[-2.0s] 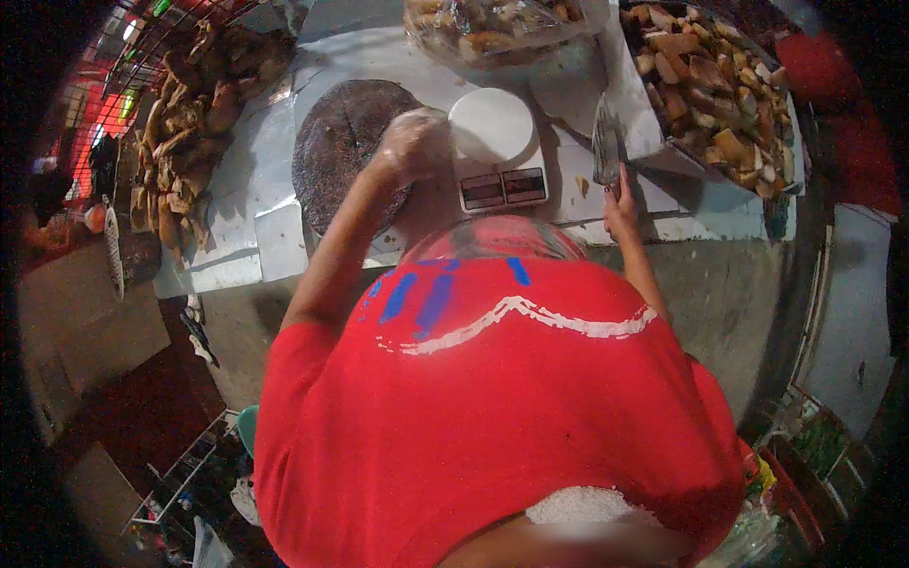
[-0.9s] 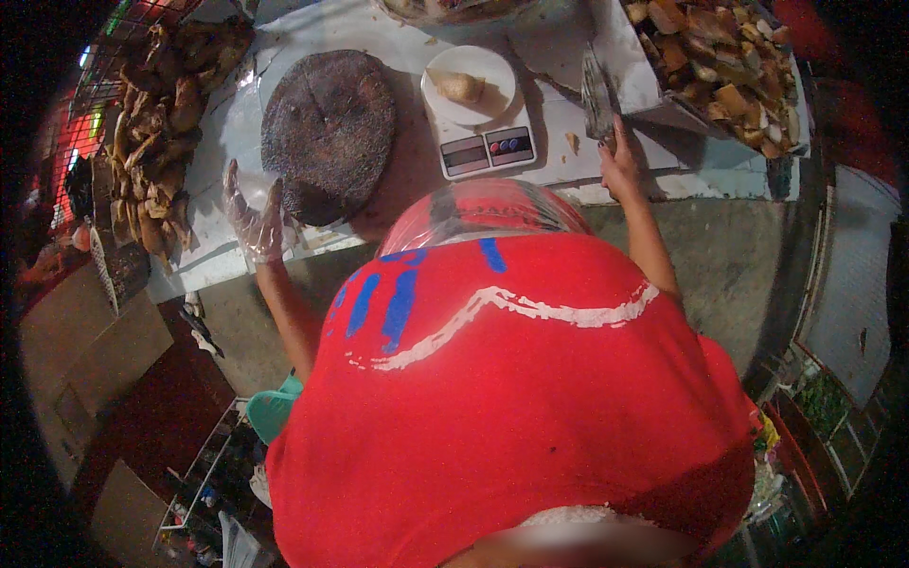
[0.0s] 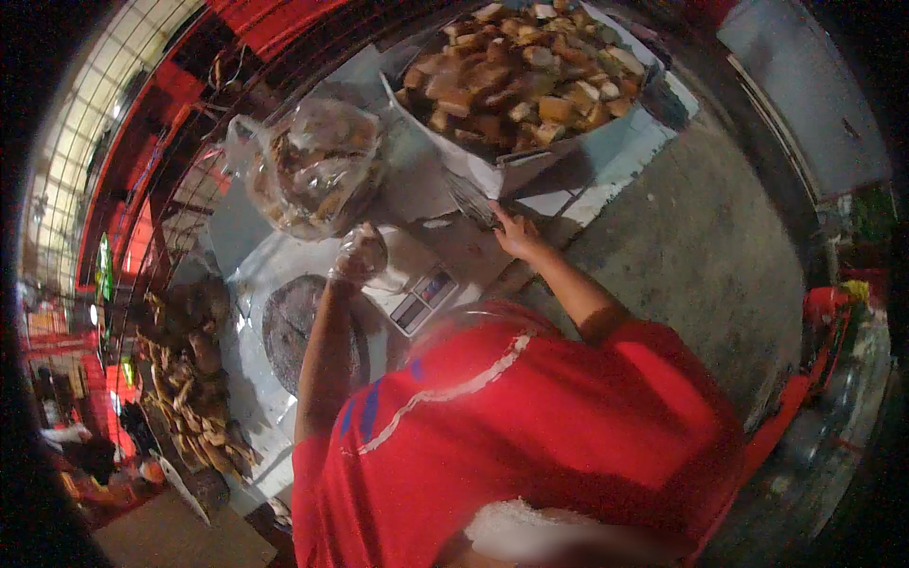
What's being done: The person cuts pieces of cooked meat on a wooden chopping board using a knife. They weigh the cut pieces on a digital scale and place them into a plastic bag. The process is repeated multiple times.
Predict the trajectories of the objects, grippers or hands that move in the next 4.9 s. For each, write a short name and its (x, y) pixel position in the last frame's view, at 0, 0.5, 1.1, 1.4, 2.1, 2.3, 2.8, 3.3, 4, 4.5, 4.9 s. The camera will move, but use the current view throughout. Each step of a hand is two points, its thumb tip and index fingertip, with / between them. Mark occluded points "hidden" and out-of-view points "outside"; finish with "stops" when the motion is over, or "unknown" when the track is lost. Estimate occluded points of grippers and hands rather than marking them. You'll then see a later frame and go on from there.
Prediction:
kitchen knife: (473, 203) (473, 207) (491, 221) (491, 221) (474, 210) (468, 208) (483, 205) (430, 216) (320, 317) stops
left hand: (370, 235)/(375, 230) (318, 62)/(346, 34) (281, 200)/(284, 160) (268, 235)/(275, 190) (248, 388)/(253, 372) (331, 456)/(328, 448) (364, 487)/(364, 485) (323, 464)/(321, 465) (215, 336)/(204, 333) (210, 306)/(207, 299) (204, 305)/(202, 302)
right hand: (497, 234)/(492, 202) (491, 236)/(487, 200) (370, 276)/(344, 237) (389, 267)/(377, 250) (497, 263)/(478, 240) (505, 239)/(483, 209) (508, 229)/(500, 202) (478, 232)/(463, 215) (376, 312)/(357, 293) (386, 317)/(366, 299) (379, 318)/(364, 299)

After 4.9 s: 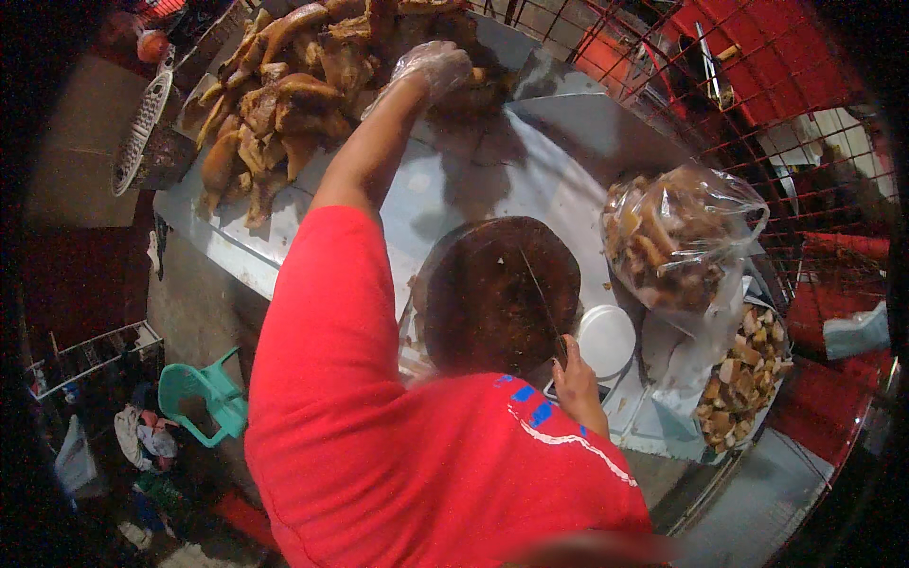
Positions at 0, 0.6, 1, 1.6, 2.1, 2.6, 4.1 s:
kitchen knife: (545, 305) (601, 305) (567, 349) (532, 363) (530, 356) (523, 338) (627, 416)
golden cooked meat strip: (469, 77) (510, 255) (502, 312) (510, 299) (520, 304) (520, 299) (536, 311)
left hand: (459, 73)/(457, 65) (485, 259)/(485, 240) (489, 366)/(492, 363) (458, 318)/(462, 304) (476, 320)/(485, 310) (486, 316)/(490, 301) (596, 353)/(589, 343)
right hand: (556, 365)/(567, 339) (585, 355)/(604, 330) (574, 386)/(591, 354) (554, 405)/(554, 373) (554, 407)/(552, 369) (543, 391)/(543, 349) (602, 438)/(627, 417)

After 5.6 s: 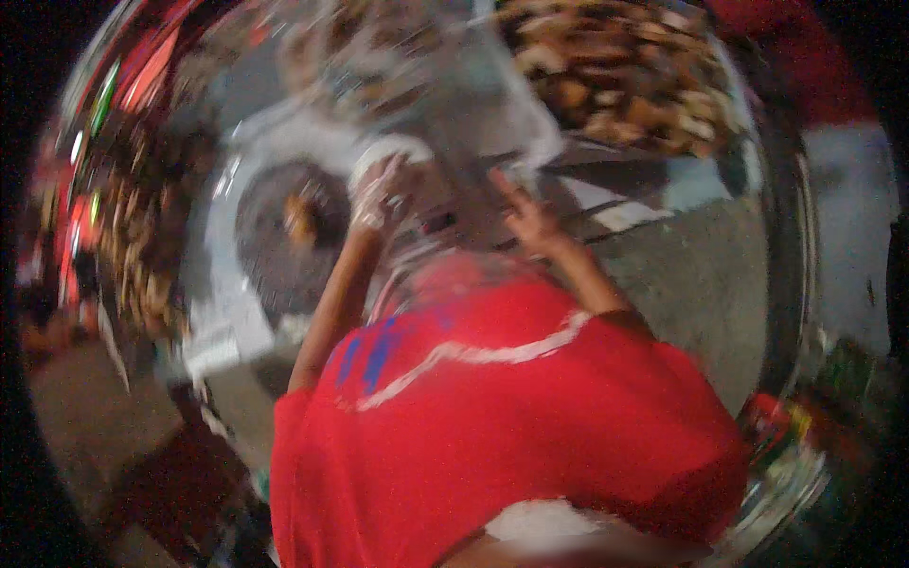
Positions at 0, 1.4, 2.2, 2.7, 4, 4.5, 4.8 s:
kitchen knife: (484, 173) (484, 176) (491, 182) (474, 176) (351, 214) (330, 229) (319, 233)
golden cooked meat strip: (300, 217) (300, 217) (410, 163) (404, 176) (298, 236) (305, 235) (305, 231)
left hand: (405, 192)/(400, 161) (267, 267)/(237, 259) (401, 180)/(394, 177) (323, 233)/(290, 213) (296, 261)/(277, 259) (316, 249)/(297, 235) (319, 246)/(307, 234)
right hand: (505, 213)/(495, 170) (528, 225)/(513, 181) (524, 225)/(511, 179) (516, 228)/(502, 183) (429, 224)/(380, 195) (403, 237)/(352, 216) (408, 241)/(353, 225)

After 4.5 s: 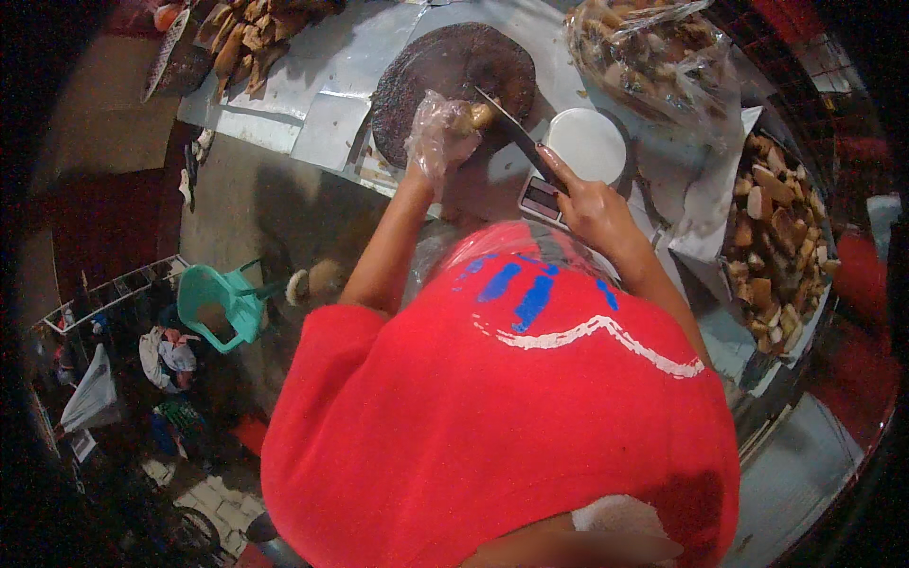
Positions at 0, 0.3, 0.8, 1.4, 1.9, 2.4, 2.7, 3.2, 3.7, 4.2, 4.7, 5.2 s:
kitchen knife: (518, 135) (511, 130) (493, 117) (459, 90) (498, 128) (629, 225) (634, 214) (626, 185) (643, 212) (650, 231) (641, 235) (617, 227)
golden cooked meat strip: (480, 115) (485, 112) (475, 110) (444, 107) (417, 106) (595, 151) (591, 152) (591, 152) (582, 143) (743, 167) hidden hidden
left hand: (471, 131)/(466, 107) (477, 132)/(477, 115) (469, 124)/(476, 111) (475, 135)/(478, 116) (425, 121)/(402, 97) (586, 169)/(597, 135) (514, 138)/(507, 88) (412, 136)/(368, 102) (576, 155)/(583, 141) (709, 164)/(728, 171) (742, 79)/(751, 88) (406, 66)/(392, 45)
right hand: (564, 196)/(546, 146) (571, 205)/(546, 153) (551, 190)/(521, 138) (510, 154)/(483, 109) (544, 186)/(522, 139) (624, 282)/(643, 242) (628, 271)/(650, 234) (630, 256)/(647, 212) (622, 270)/(652, 238) (620, 269)/(645, 252) (608, 285)/(635, 257) (608, 277)/(627, 240)

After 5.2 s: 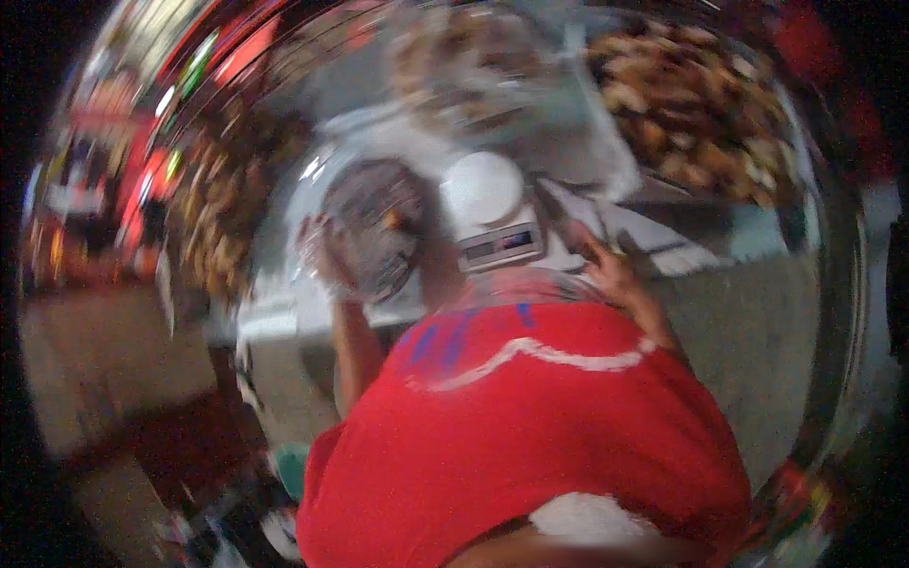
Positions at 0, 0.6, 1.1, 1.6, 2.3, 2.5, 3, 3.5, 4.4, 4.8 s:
kitchen knife: (560, 220) (416, 212) (404, 224) (413, 220) (430, 230) (428, 232) (422, 214) (392, 236) (383, 230) (372, 204)
small triangular meat scrap: (393, 220) (402, 198) (405, 150) stops
large tapered meat piece: hidden hidden hidden hidden (305, 146) (316, 156) (351, 219) (353, 238) stops
left hand: (320, 229)/(306, 218) (335, 340)/(315, 333) (324, 310)/(306, 301) (317, 240)/(302, 226) (320, 147)/(319, 143) (323, 160)/(322, 152) (376, 234)/(367, 213) (369, 254)/(367, 237) (375, 252)/(370, 234) (374, 246)/(369, 236)
right hand: (587, 265)/(575, 224) (478, 224)/(437, 207) (465, 250)/(432, 219) (454, 260)/(433, 222) (457, 283)/(444, 237) (455, 280)/(440, 236) (455, 269)/(441, 227) (438, 293)/(414, 252) (422, 287)/(402, 244) (414, 257)/(394, 219)

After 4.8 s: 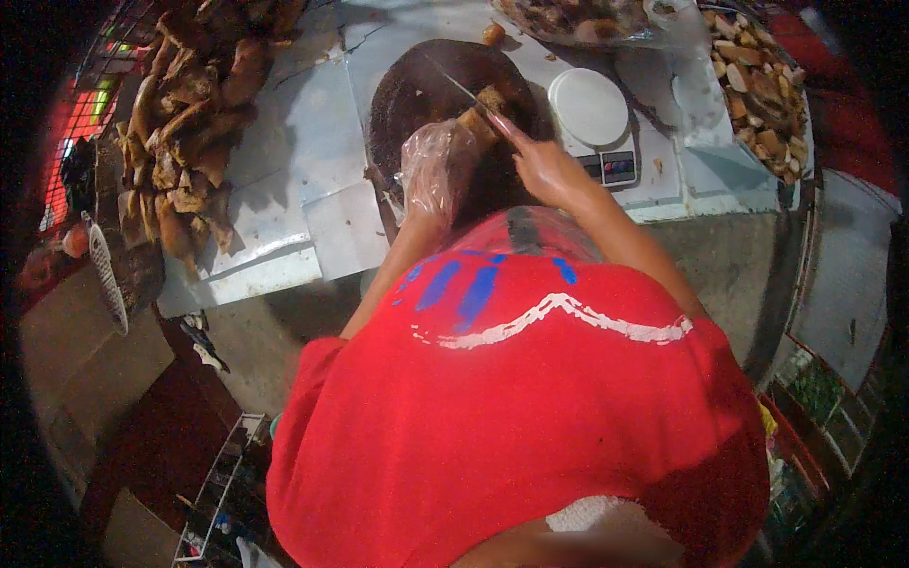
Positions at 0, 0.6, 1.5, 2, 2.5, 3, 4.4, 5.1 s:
kitchen knife: (464, 92) (462, 88) (472, 150) (538, 202) (614, 165) (642, 162) (667, 141) (675, 146)
large tapered meat piece: (476, 126) (477, 131) (449, 175) (435, 186) (435, 186) (435, 186) (435, 186) hidden
cut brown meat chunk: (491, 98) (491, 98) (491, 98) (491, 98) (480, 124) (573, 92) (560, 108) hidden
left hand: (468, 147)/(460, 132) (461, 151)/(450, 131) (422, 198)/(420, 188) (377, 179)/(339, 164) (481, 135)/(485, 112) (587, 112)/(588, 90) (579, 124)/(558, 82) (761, 41)/(750, 24)
right hand: (520, 164)/(500, 114) (506, 147)/(486, 100) (508, 185)/(486, 135) (585, 234)/(563, 191) (635, 229)/(639, 181) (656, 213)/(662, 175) (675, 177)/(681, 140) (672, 183)/(686, 154)

